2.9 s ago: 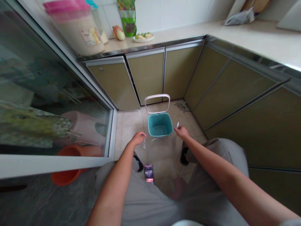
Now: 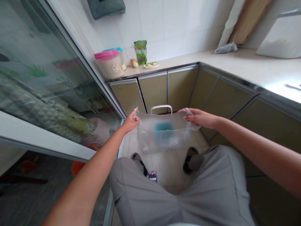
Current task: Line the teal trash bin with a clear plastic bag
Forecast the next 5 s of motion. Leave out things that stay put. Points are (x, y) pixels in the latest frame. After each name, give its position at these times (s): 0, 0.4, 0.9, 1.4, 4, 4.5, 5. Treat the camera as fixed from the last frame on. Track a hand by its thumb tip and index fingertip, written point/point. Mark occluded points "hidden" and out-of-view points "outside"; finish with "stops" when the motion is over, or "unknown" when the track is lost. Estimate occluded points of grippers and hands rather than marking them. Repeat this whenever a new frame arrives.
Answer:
clear plastic bag: (164, 132) (165, 122) (164, 127) (165, 132) (160, 121) (162, 122) (164, 129)
left hand: (140, 122)/(137, 108) (140, 119)/(137, 101) (141, 130)/(142, 114) (149, 134)/(147, 121) (154, 118)/(155, 117) (156, 120)/(156, 120) (153, 124)/(156, 124)
right hand: (183, 119)/(178, 113) (183, 111)/(180, 99) (185, 128)/(181, 116) (186, 133)/(186, 128) unknown

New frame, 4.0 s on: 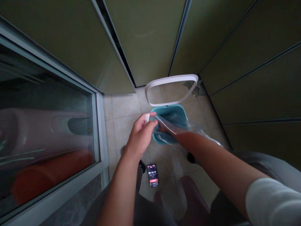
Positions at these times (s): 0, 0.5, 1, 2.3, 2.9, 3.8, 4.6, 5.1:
clear plastic bag: (175, 129) (173, 122) (172, 128) (173, 129) (171, 127) (173, 131) stops
left hand: (157, 121)/(157, 114) (158, 119)/(158, 115) (152, 122)/(155, 120) (155, 124)/(156, 119) (152, 125)/(152, 118) (150, 139)/(152, 137) (148, 147)/(150, 149) (148, 143)/(148, 144)

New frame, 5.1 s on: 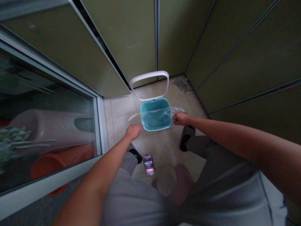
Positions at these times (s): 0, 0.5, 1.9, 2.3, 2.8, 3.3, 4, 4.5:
white hinged rim of the teal trash bin: (150, 86) (150, 86) (150, 86) (150, 86) (150, 86) (150, 86) (157, 115) (157, 114)
left hand: (140, 132)/(140, 133) (137, 116)/(138, 117) (138, 107)/(138, 108) (139, 103)/(139, 105) (140, 104)/(140, 105) (135, 100)/(136, 102) (141, 115)/(139, 110) (144, 125)/(140, 111)
right hand: (176, 123)/(176, 124) (174, 111)/(172, 111) (170, 100)/(170, 101) (169, 99)/(170, 100) (168, 100)/(168, 101) (171, 97)/(171, 96) (178, 100)/(173, 101) (173, 111)/(171, 111)

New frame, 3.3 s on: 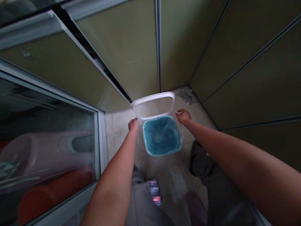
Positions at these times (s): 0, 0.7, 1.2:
white hinged rim of the teal trash bin: (153, 106) (162, 138) (162, 136)
left hand: (137, 118)/(138, 120) (144, 139)/(141, 131) (148, 149)/(143, 132)
right hand: (176, 114)/(177, 112) (186, 120)/(179, 120) (181, 131)/(178, 132)

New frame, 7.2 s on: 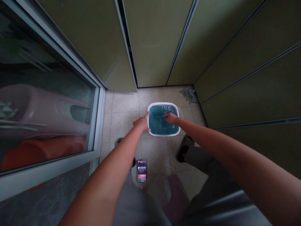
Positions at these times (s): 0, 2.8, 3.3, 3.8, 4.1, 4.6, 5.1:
left hand: (150, 131)/(148, 112) (153, 127)/(153, 126) (154, 145)/(149, 127) unknown
right hand: (163, 119)/(162, 119) (171, 130)/(167, 130) (186, 148)/(181, 144) unknown

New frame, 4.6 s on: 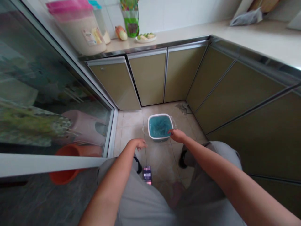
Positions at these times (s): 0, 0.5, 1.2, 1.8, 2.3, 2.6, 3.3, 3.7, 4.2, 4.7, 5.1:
clear plastic bag: (160, 126) (160, 126) (160, 126) (160, 126) (160, 127) (161, 128) (159, 126) (158, 126) (163, 129) (179, 150) (179, 163)
white hinged rim of the teal trash bin: (160, 126) (161, 126) (160, 121) (156, 105) stops
left hand: (147, 146)/(146, 142) (152, 149)/(152, 144) (153, 152)/(154, 139) (150, 151)/(153, 139) (147, 133)/(148, 133) (144, 131)/(143, 132) (144, 127)/(143, 131) (131, 119)/(131, 122) (114, 139)/(116, 142) (128, 178)/(128, 181) (129, 166)/(129, 170)
right hand: (171, 136)/(168, 134) (171, 139)/(167, 138) (172, 127)/(167, 125) (162, 99)/(163, 94) (170, 107)/(174, 99) (181, 127)/(180, 128) (176, 120)/(176, 122) (179, 109)/(181, 113) (209, 121)/(210, 124) (240, 171)/(232, 172) (233, 169)/(229, 171)

